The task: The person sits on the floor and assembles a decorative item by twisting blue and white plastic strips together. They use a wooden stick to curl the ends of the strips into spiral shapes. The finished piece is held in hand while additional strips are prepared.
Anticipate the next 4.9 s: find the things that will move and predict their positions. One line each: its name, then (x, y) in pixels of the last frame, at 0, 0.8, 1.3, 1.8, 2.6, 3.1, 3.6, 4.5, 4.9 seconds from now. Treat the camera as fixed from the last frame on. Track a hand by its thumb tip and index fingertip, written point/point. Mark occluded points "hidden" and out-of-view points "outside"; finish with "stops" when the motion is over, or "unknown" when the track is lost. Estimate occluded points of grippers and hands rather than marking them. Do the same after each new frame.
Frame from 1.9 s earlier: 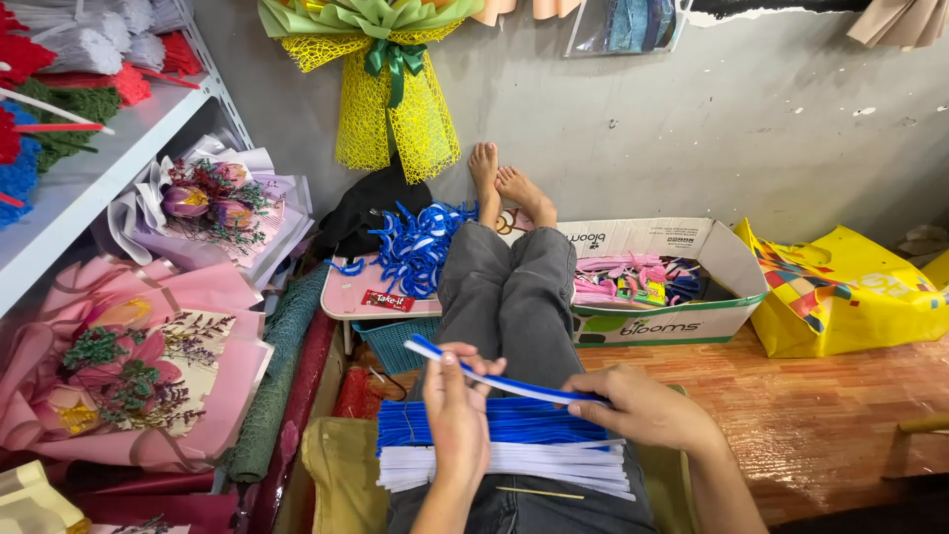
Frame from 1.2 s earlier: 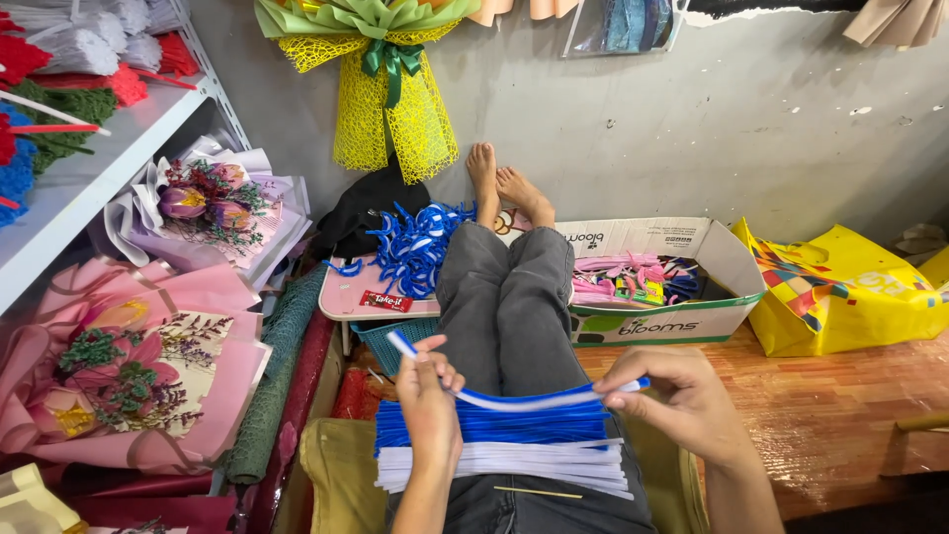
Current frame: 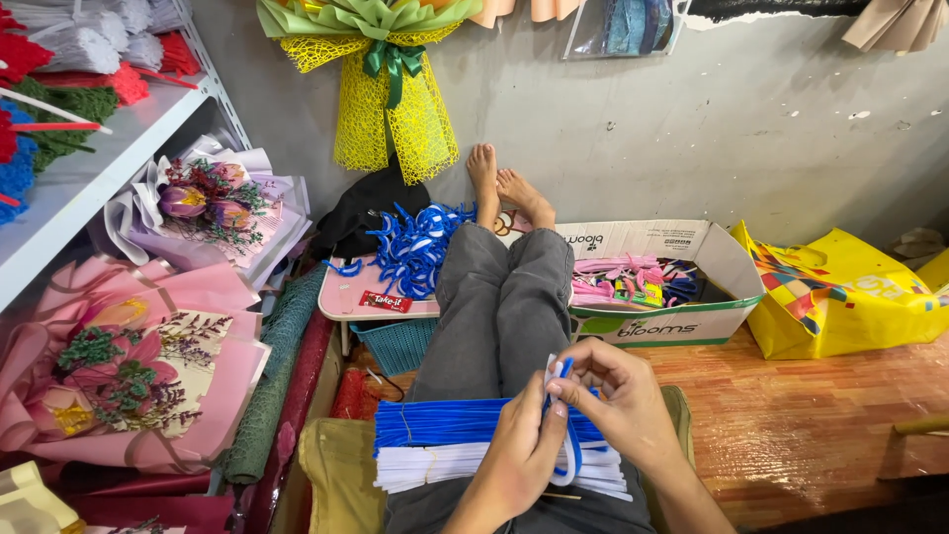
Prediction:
blue and white pipe cleaner pair: (564, 426) (557, 426) (563, 433) (558, 443) (558, 448) (563, 467) (564, 472) (572, 446) (567, 449)
left hand: (563, 398)/(568, 402) (544, 390)/(567, 378) (554, 400)/(572, 375) (555, 410)/(565, 430) (561, 417)/(579, 434) (567, 443)/(574, 467) (567, 450)/(574, 476) (581, 441)/(592, 411) (571, 431)/(579, 392)
right hand: (548, 384)/(554, 374) (551, 385)/(552, 381) (547, 375)/(552, 380) (553, 393)/(562, 390) (559, 401)/(567, 401) (574, 415)/(576, 424) (585, 420)/(584, 429) (578, 410)/(572, 391) (574, 400)/(566, 399)

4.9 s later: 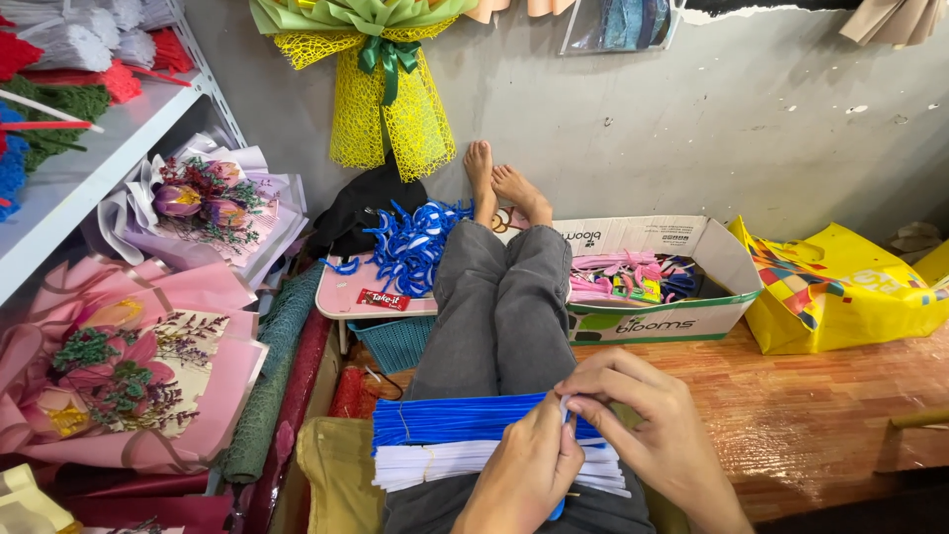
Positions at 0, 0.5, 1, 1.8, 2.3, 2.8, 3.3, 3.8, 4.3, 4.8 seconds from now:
blue and white pipe cleaner pair: (565, 448) (564, 456) (565, 448) (568, 437) (565, 437) (578, 469) (577, 456) (565, 431) (554, 416) (469, 425)
left hand: (569, 429)/(577, 390) (571, 422)/(580, 382) (573, 420)/(568, 381) (570, 417)/(575, 394) (576, 418)/(578, 421) (580, 458)/(582, 462) (581, 451)/(596, 453) (571, 424)/(585, 424) (558, 411)/(565, 437) (422, 405)/(453, 415)
right hand: (571, 400)/(563, 398) (568, 396)/(566, 395) (574, 398)/(566, 377) (568, 398)/(563, 381) (570, 402)/(577, 409) (592, 461)/(582, 453) (589, 447)/(590, 447) (583, 429)/(560, 412) (566, 404)/(562, 390) (491, 427)/(489, 420)

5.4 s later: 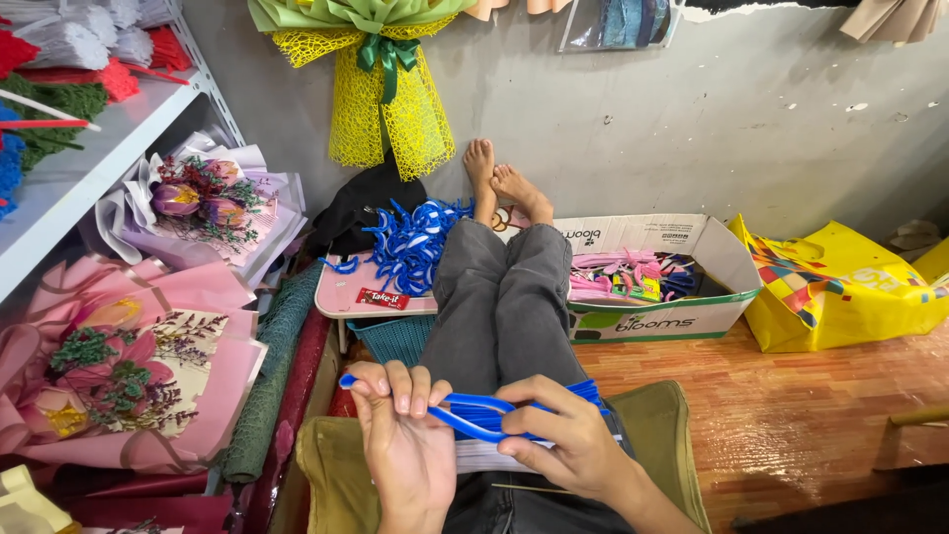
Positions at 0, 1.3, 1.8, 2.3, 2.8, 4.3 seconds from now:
blue and white pipe cleaner pair: (448, 408) (451, 397) (450, 398) (455, 402) (437, 400) (429, 405)
left hand: (361, 376)/(383, 396) (364, 398)/(394, 412) (366, 405)/(398, 421) (376, 404)/(409, 420) (342, 402)/(371, 384) (373, 364)/(393, 330)
right hand: (506, 447)/(504, 436) (508, 398)/(511, 392) (505, 392)/(513, 389) (507, 394)/(526, 398) (505, 405)/(503, 399) (539, 415)/(505, 442)

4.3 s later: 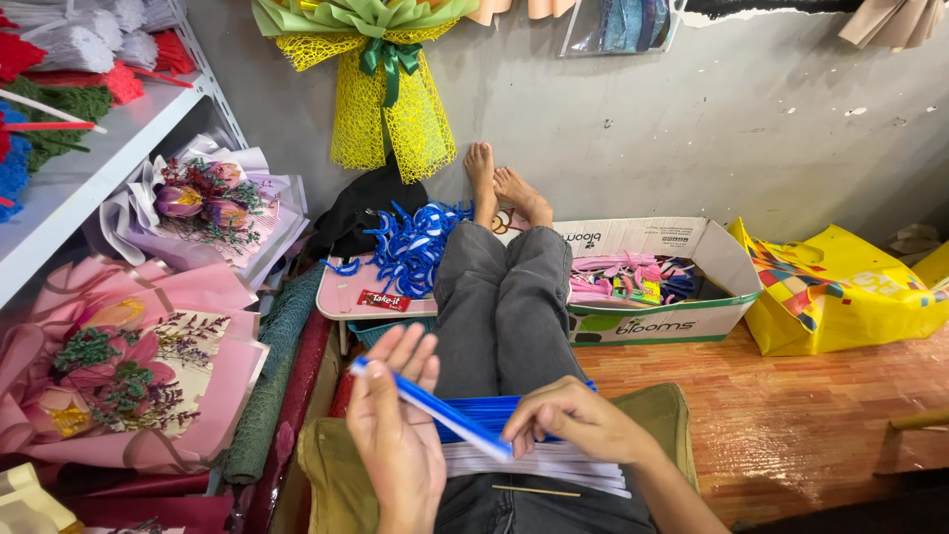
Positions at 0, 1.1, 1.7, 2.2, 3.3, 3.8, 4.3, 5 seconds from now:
blue and white pipe cleaner pair: (432, 406) (486, 441) (491, 445) (494, 446) (502, 384) stops
left hand: (377, 365)/(397, 332) (472, 363)/(503, 347) (471, 366)/(501, 350) (471, 364)/(502, 350) (525, 385)/(529, 377) (500, 372)/(515, 380) (484, 371)/(511, 394) (468, 384)/(497, 388)
right hand: (542, 417)/(507, 444) (493, 437)/(487, 436) (497, 444)/(484, 441) (494, 449)/(484, 443) (503, 406)/(503, 421) (497, 412)/(498, 423) (497, 408)/(502, 419) (526, 392)/(526, 382)

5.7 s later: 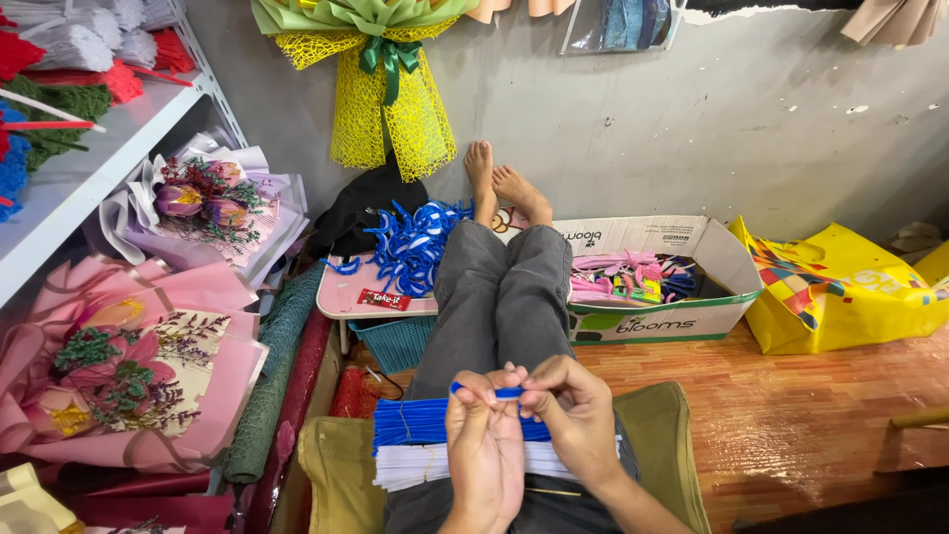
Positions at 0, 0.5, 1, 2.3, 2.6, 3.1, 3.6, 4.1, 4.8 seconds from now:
blue and white pipe cleaner pair: (498, 392) (493, 397) (486, 400) (497, 397) (501, 396) (506, 408) (511, 405) (527, 376) (518, 373)
left hand: (468, 388)/(489, 406) (467, 399)/(490, 420) (462, 387)/(468, 422) (488, 393)/(470, 409) (450, 391)/(499, 395) (462, 398)/(490, 431) (494, 404)/(508, 400) (529, 390)/(531, 353) (495, 374)/(511, 360)
right hand: (524, 392)/(531, 394) (528, 382)/(525, 411) (524, 410)/(503, 400) (529, 395)/(535, 418) (543, 388)/(547, 414) (549, 410)/(548, 428) (562, 408)/(557, 422) (567, 357)/(569, 383) (538, 381)/(534, 367)

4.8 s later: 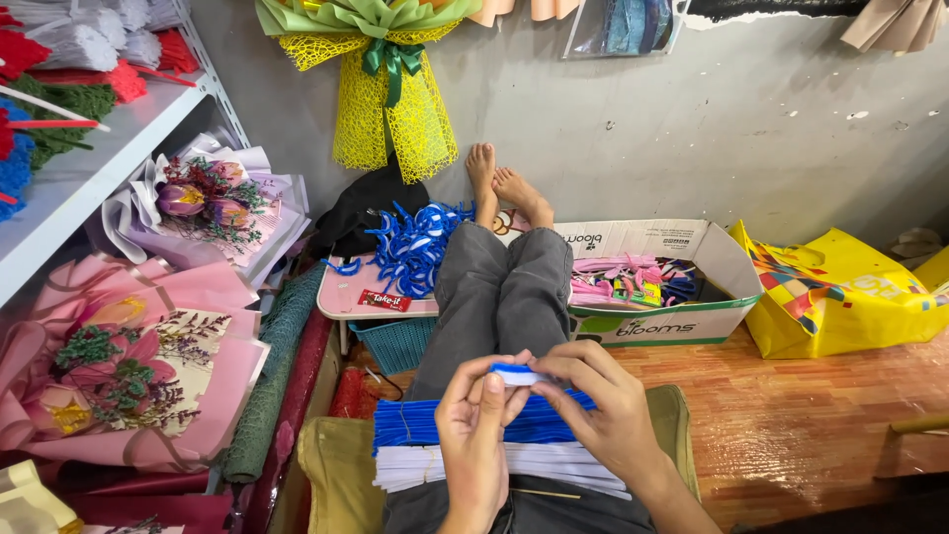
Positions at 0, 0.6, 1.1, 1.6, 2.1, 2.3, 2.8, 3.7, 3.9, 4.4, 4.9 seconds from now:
blue and white pipe cleaner pair: (519, 375) (522, 380) (513, 383) (507, 374) (508, 378) (505, 377) (507, 387) (461, 363) (462, 363) (493, 380) (528, 406)
single blue pipe cleaner: hidden hidden hidden hidden hidden hidden hidden hidden (539, 401) (594, 435) (546, 413)
left hand: (497, 376)/(512, 362) (493, 368)/(519, 366) (517, 378)/(509, 362) (523, 377)/(529, 357) (526, 378)/(532, 360) (521, 375)/(528, 360) (525, 370)/(524, 361) (475, 357)/(475, 351) (477, 357)/(477, 351) (493, 375)/(499, 370) (541, 408)/(545, 401)
right hand: (540, 384)/(535, 370) (541, 386)/(543, 375) (533, 400)/(529, 387) (535, 391)/(522, 367) (537, 386)/(531, 377) (534, 385)/(531, 379) (534, 389)/(525, 386) (521, 415)/(522, 419) (534, 411)/(533, 411) (602, 425)/(596, 435) (572, 395)/(554, 405)

